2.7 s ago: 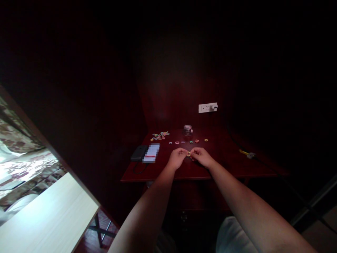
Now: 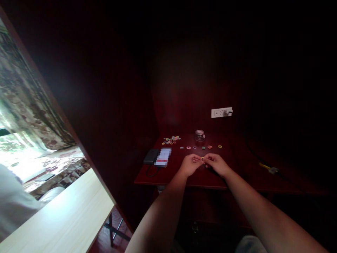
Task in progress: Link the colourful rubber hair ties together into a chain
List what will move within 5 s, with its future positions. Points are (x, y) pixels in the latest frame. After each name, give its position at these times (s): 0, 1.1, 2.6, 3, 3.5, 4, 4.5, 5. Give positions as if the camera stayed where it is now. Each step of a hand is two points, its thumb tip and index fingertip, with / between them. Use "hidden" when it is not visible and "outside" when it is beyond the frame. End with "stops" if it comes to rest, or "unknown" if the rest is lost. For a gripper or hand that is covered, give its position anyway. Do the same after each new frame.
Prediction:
left hand: (204, 162)/(202, 160) (204, 161)/(201, 159) (202, 160)/(200, 156) (201, 159)/(200, 157) (201, 159)/(200, 158) (203, 161)/(200, 159) (199, 158)/(201, 159) (195, 156)/(196, 154)

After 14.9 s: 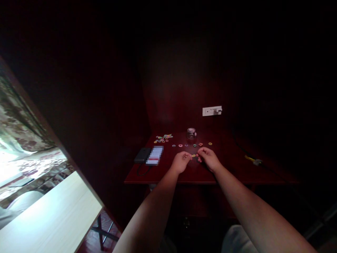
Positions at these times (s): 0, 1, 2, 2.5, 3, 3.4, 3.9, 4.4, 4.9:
right hand: (197, 151)/(198, 154) (196, 152)/(198, 155) (194, 155)/(194, 156) stops

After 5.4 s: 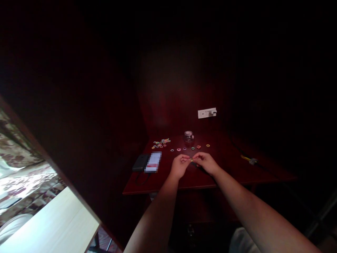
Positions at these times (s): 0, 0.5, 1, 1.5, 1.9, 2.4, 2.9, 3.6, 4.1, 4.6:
yellow hair tie: (191, 160) (192, 160) (192, 160) (193, 153) (200, 147) (209, 143) stops
left hand: (192, 161)/(190, 158) (192, 161)/(190, 158) (192, 160)/(190, 159) (192, 163)/(191, 158) (195, 165)/(193, 159) (193, 164)/(192, 158) (194, 164)/(192, 159) (196, 165)/(194, 160) (196, 164)/(193, 157) (176, 158)/(177, 156)
right hand: (193, 160)/(194, 160) (193, 160)/(194, 159) (193, 160)/(194, 160) (195, 152)/(194, 152) (200, 146)/(200, 146) (211, 142)/(210, 142) (210, 144)/(209, 144) (207, 146)/(206, 145) (187, 138)/(187, 141) (187, 144)/(193, 148)

